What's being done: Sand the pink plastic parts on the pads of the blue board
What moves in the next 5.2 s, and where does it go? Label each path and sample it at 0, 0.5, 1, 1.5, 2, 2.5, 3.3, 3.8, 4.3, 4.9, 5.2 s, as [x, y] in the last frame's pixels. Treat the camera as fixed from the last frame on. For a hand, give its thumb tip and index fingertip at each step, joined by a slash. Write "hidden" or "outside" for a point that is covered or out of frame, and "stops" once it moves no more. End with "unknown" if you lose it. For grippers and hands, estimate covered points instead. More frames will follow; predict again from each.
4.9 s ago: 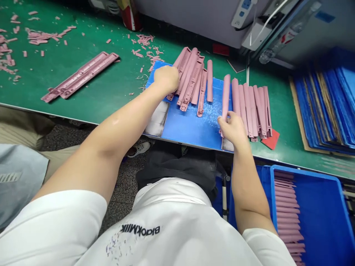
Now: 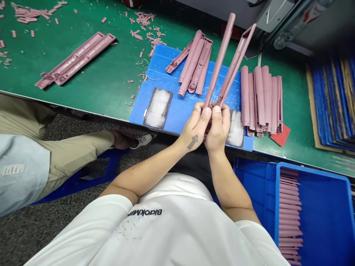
pink plastic shell: [217, 70] [227, 72] [261, 91] hidden hidden hidden hidden hidden hidden hidden hidden
pink plastic shell: [232, 74] [233, 72] [268, 91] hidden hidden hidden hidden hidden hidden hidden hidden
pink plastic shell: [180, 57] [180, 57] [180, 57] [170, 48] [215, 65] [234, 62] [260, 90] hidden hidden hidden hidden
pink plastic shell: [204, 72] [204, 72] [204, 72] [216, 75] [235, 58] [238, 71] [266, 89] hidden hidden hidden hidden
pink plastic shell: hidden hidden [189, 55] [189, 55] [189, 55] [189, 55] [188, 56] [174, 38] [203, 69] [269, 65] [274, 92]
pink plastic shell: hidden hidden hidden hidden [202, 67] [202, 67] [202, 67] [215, 67] [233, 66] [276, 63] [277, 91]
left hand: [208, 106]/[212, 113] [210, 107]/[217, 96] [184, 49]/[181, 53] [169, 58]/[165, 58] [202, 84]/[209, 93] [208, 101]/[225, 98] [187, 68]/[185, 67] [182, 46]/[177, 60] [204, 90]/[205, 101] [215, 73]/[212, 69] [190, 74]/[186, 72]
right hand: [218, 107]/[208, 105] [218, 107]/[207, 94] [250, 98]/[257, 93] [211, 90]/[216, 88] [219, 101]/[218, 88] [217, 112]/[211, 91] [254, 86]/[253, 91] [213, 81]/[216, 89] [212, 99]/[198, 94] [255, 92]/[258, 88] [262, 80]/[268, 87]

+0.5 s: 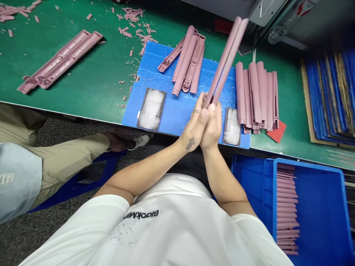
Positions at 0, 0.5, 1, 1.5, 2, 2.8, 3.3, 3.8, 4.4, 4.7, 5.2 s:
pink plastic shell: [221, 70] [257, 88] hidden hidden hidden hidden hidden hidden hidden hidden hidden
pink plastic shell: [227, 70] [264, 88] hidden hidden hidden hidden hidden hidden hidden hidden hidden
pink plastic shell: [172, 55] [172, 55] [161, 46] [208, 64] [227, 60] [256, 88] hidden hidden hidden hidden hidden
pink plastic shell: [197, 70] [197, 70] [210, 73] [227, 56] [231, 71] [262, 86] hidden hidden hidden hidden hidden
pink plastic shell: hidden [180, 54] [180, 54] [180, 54] [180, 54] [181, 54] [164, 35] [196, 68] [264, 61] [270, 89] hidden
pink plastic shell: hidden hidden hidden [195, 66] [195, 66] [195, 66] [209, 66] [225, 65] [270, 60] [273, 88] hidden
pink plastic shell: hidden hidden hidden [189, 59] [189, 59] [189, 59] [189, 59] [189, 59] [189, 59] [189, 59] [178, 67]
left hand: [205, 107]/[212, 95] [176, 46]/[173, 51] [162, 57]/[157, 56] [196, 83]/[204, 92] [203, 101]/[220, 97] [181, 66]/[179, 65] [174, 44]/[169, 59] [198, 89]/[200, 101] [209, 71]/[207, 67] [185, 73]/[180, 70] [179, 70]/[177, 79]
right hand: [213, 107]/[201, 93] [246, 96]/[253, 90] [207, 88]/[212, 86] [214, 101]/[213, 87] [212, 112]/[206, 90] [250, 83]/[249, 88] [208, 79]/[211, 87] [206, 99]/[193, 93] [251, 90]/[254, 85] [257, 77]/[264, 83] [181, 80]/[185, 88]

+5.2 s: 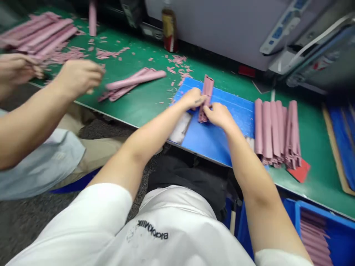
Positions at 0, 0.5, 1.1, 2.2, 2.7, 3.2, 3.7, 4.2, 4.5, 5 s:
pink plastic shell: [204, 98] [213, 96] [215, 92] stops
pink plastic shell: [208, 100] [218, 94] [222, 96] stops
pink plastic shell: [136, 80] [136, 80] [136, 80] [65, 54] [59, 101] [64, 115] [184, 147] [198, 147] [200, 143] [200, 150]
pink plastic shell: [132, 86] [132, 86] [132, 86] [132, 86] [139, 83] [153, 83] [185, 84] [222, 92] [246, 101] [260, 111]
left hand: [204, 98]/[201, 104] [218, 103]/[217, 98] [166, 137]/[165, 129] [120, 83]/[129, 86] [97, 104]/[121, 107] [108, 119]/[127, 119] [180, 147]/[190, 157] [193, 153]/[199, 157] [191, 155]/[197, 155] [189, 159]/[191, 151]
right hand: [205, 106]/[207, 112] [238, 150]/[232, 151] [231, 155]/[224, 159] [170, 109]/[176, 116] [141, 82]/[148, 85] unknown

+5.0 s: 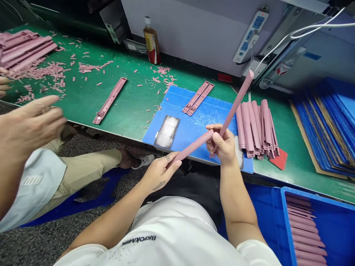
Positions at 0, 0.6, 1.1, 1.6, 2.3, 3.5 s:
pink plastic shell: [189, 150] [189, 148] [189, 148] [201, 159] [200, 167] hidden
pink plastic shell: [234, 109] [239, 124] [239, 131] [191, 110] [183, 113] [154, 87]
left hand: [180, 161]/[182, 154] [174, 153]/[177, 147] [175, 151]/[176, 146] [207, 152]/[200, 132] [201, 135]/[195, 137] [167, 98]/[157, 117]
right hand: [212, 134]/[207, 130] [214, 140]/[211, 140] [214, 140]/[213, 140] [203, 164]/[196, 173] [203, 173]/[198, 184] unknown

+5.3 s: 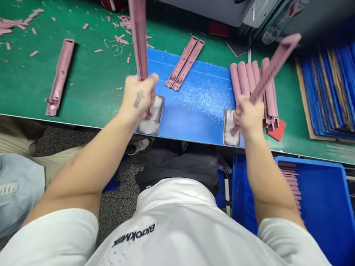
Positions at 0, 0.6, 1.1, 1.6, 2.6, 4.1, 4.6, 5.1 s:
pink plastic shell: [265, 81] [289, 103] [255, 147] [283, 171] [296, 86] [262, 64] [285, 106] [279, 77]
pink plastic shell: [140, 48] [116, 88] [113, 137] [112, 115] [110, 57] [157, 48] [110, 60] [140, 47]
left hand: [152, 68]/[141, 92] [149, 73]/[147, 101] [155, 89]/[145, 112] unknown
right hand: [250, 86]/[249, 110] [259, 89]/[246, 111] [246, 110]/[236, 121] [249, 124]/[241, 135] [270, 91]/[256, 112] [246, 74]/[243, 90] [251, 88]/[249, 110] [261, 88]/[252, 110]

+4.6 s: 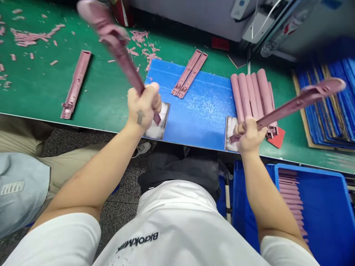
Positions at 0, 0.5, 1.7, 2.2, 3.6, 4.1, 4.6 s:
pink plastic shell: [186, 72] [186, 72] [186, 72] [186, 72] [191, 97] [216, 80] [217, 95]
pink plastic shell: [193, 75] [193, 75] [193, 75] [193, 75] [193, 75] [193, 75] [188, 55]
pink plastic shell: [286, 109] [281, 82] [272, 175] [214, 101] [208, 95] [221, 76] [218, 95]
pink plastic shell: [125, 63] [152, 51] [113, 157] [191, 109] [186, 102] [186, 102] [199, 106]
left hand: [165, 57]/[151, 82] [164, 66]/[148, 87] [150, 118]/[145, 136] [188, 108]/[202, 103] [192, 114]/[199, 123] [207, 91]/[209, 78] [181, 71]/[179, 72]
right hand: [254, 92]/[252, 112] [263, 91]/[255, 112] [250, 131]/[239, 138] [223, 98]/[218, 91] [198, 125]/[200, 118] [215, 100]/[216, 96] [197, 119]/[200, 119]

